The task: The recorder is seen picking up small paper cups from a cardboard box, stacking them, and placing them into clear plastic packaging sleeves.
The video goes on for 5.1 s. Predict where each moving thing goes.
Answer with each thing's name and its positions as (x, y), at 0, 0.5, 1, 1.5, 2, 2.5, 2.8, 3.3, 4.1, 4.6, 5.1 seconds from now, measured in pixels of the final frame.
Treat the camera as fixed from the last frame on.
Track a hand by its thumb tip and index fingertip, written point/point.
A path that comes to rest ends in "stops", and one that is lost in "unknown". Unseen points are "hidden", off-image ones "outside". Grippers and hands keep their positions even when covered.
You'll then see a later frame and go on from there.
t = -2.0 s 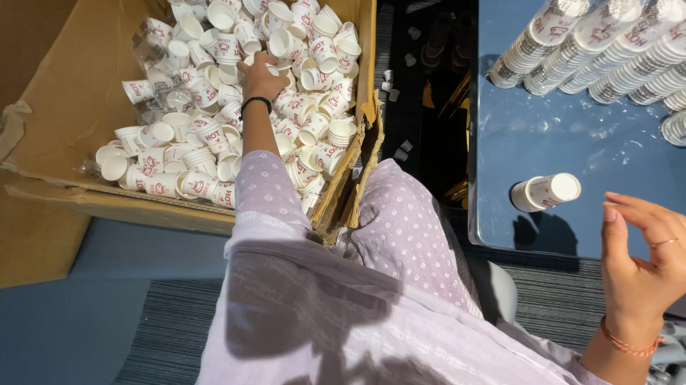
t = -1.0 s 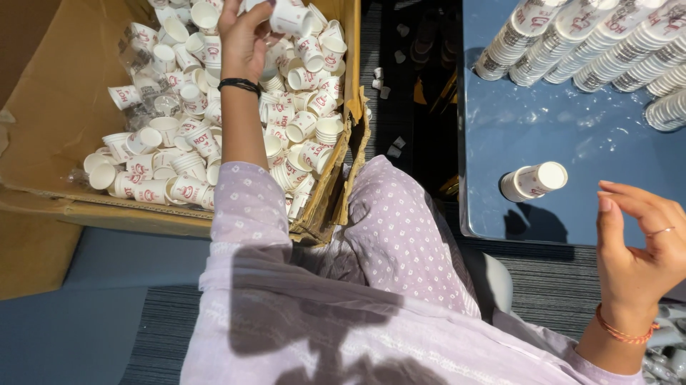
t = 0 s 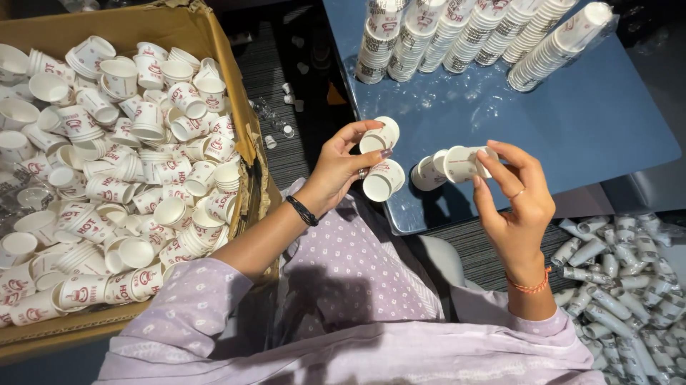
bunch of white paper cups: (382, 158) (387, 166) (388, 154) (401, 149) (407, 158) (404, 149) (420, 176) (399, 146) (425, 183) (421, 180) (399, 152)
left hand: (381, 154)/(378, 126) (388, 162)/(387, 136) (389, 162)/(389, 140) (389, 161)/(392, 128) (396, 172)/(400, 133) (382, 151)/(389, 124) (400, 177)/(406, 148) (380, 154)/(380, 124) (404, 185)/(413, 158) (401, 182)/(407, 160) (383, 154)/(391, 135)
right hand: (477, 178)/(480, 156) (420, 209)/(437, 180) (445, 196)/(465, 175) (447, 176)/(463, 159) (445, 198)/(464, 179) (456, 172)/(459, 152) (426, 212)/(455, 178) (463, 171)/(471, 159) (430, 211)/(450, 197) (446, 196)/(468, 193) (465, 169)/(479, 162)

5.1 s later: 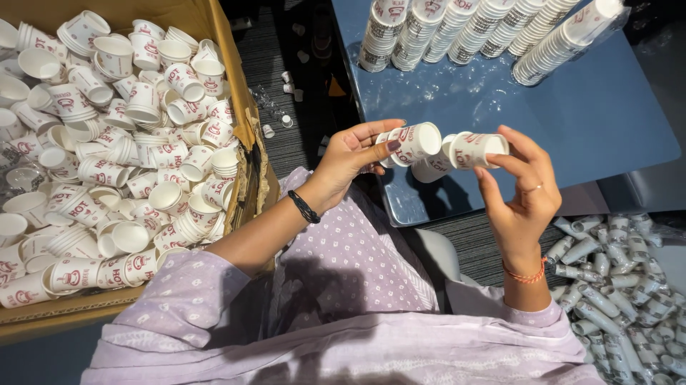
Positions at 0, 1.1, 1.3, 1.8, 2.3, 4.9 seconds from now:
bunch of white paper cups: (409, 144) (422, 163) (422, 163) (482, 170) (465, 163) (465, 163)
left hand: (393, 146)/(402, 126) (407, 172)/(418, 144) (406, 171)/(417, 144) (411, 184)/(426, 142) (408, 184)/(424, 142) (177, 94)/(131, 91)
right hand: (478, 164)/(494, 158) (477, 157)/(499, 137) (479, 159)/(496, 138) (459, 189)/(509, 170) (468, 161)/(486, 140) (662, 224)/outside

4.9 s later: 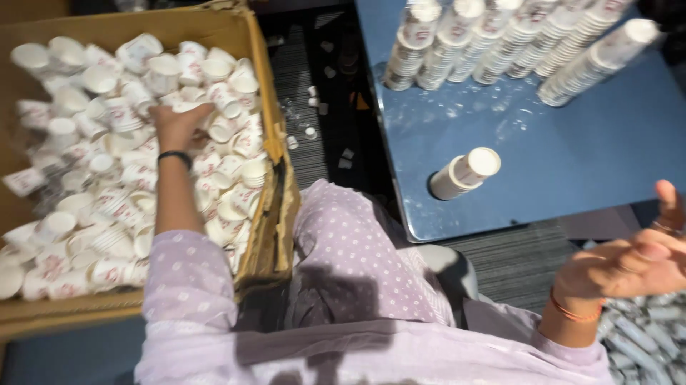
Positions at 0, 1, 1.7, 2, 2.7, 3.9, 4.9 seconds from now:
short stack of white paper cups: hidden (190, 103) (224, 111) (224, 109) (220, 104) (210, 105) (427, 188)
left hand: (209, 106)/(169, 103) (213, 111)/(173, 95) (243, 116)/(201, 96) (245, 111)/(201, 89) (247, 111)/(196, 81) (234, 110)/(207, 93) (441, 216)/(437, 171)
right hand: (675, 229)/outside (649, 240)/(627, 214) (575, 206)/(562, 206) (573, 207)/(561, 207) (598, 206)/(670, 181) (594, 200)/(661, 178) (472, 235)/(492, 217)

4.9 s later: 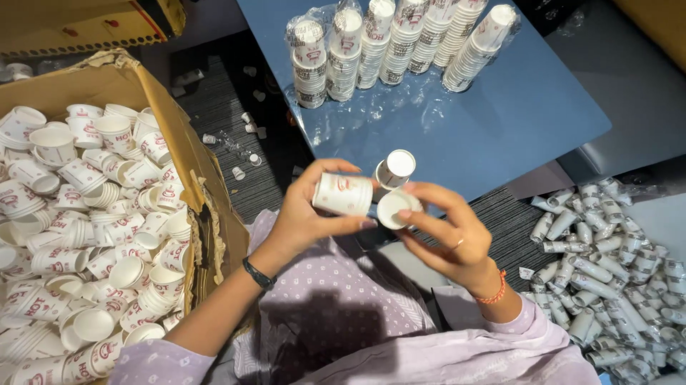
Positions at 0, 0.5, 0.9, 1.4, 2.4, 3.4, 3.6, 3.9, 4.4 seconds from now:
short stack of white paper cups: (345, 195) (350, 183) (374, 205) (373, 203) (373, 202) (422, 172) (426, 155) (410, 159) (405, 148)
left hand: (363, 219)/(351, 177) (361, 212)/(350, 168) (369, 230)/(371, 179) (370, 229)/(371, 186) (369, 229)/(372, 188) (371, 240)/(380, 194) (375, 240)/(381, 183) (375, 239)/(385, 186) (370, 234)/(383, 200)
right hand: (397, 230)/(406, 210) (412, 176)/(418, 161) (385, 225)/(403, 185) (418, 180)/(442, 161) (423, 181)/(440, 168) (406, 200)/(426, 175) (419, 176)/(441, 154) (413, 178)/(428, 149) (411, 177)/(416, 153)

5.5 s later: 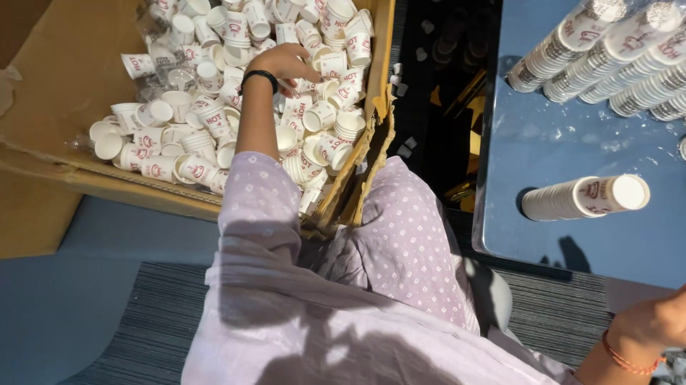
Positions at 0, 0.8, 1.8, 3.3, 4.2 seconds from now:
handful of white paper cups: hidden (295, 66) (531, 228) (495, 252) (496, 105)
left hand: (320, 78)/(304, 54) (302, 83)/(300, 55) (525, 224)/(591, 193) (503, 244)/(503, 247) (481, 92)/(489, 91)

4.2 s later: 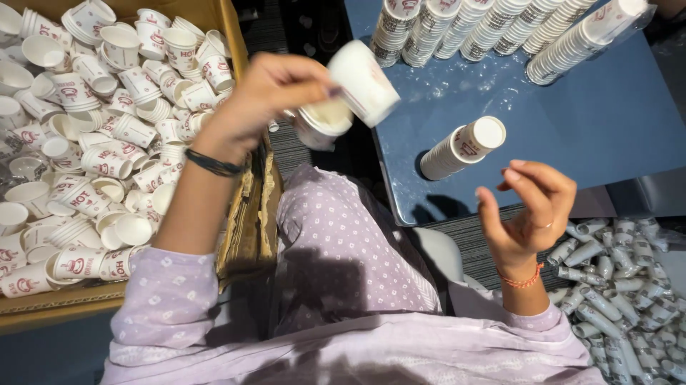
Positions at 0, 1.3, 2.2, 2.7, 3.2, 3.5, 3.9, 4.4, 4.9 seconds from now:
handful of white paper cups: (343, 98) (280, 69) hidden hidden hidden hidden hidden hidden hidden
clear printed plastic sleeve: hidden hidden hidden outside (155, 105) (389, 19) (548, 206) (431, 155) (417, 164)
left hand: (323, 92)/(332, 87) (291, 49)/(297, 50) (54, 148)/(45, 152) (19, 126)/(10, 122) unknown
right hand: (480, 182)/(508, 169) (531, 161)/(559, 147) unknown

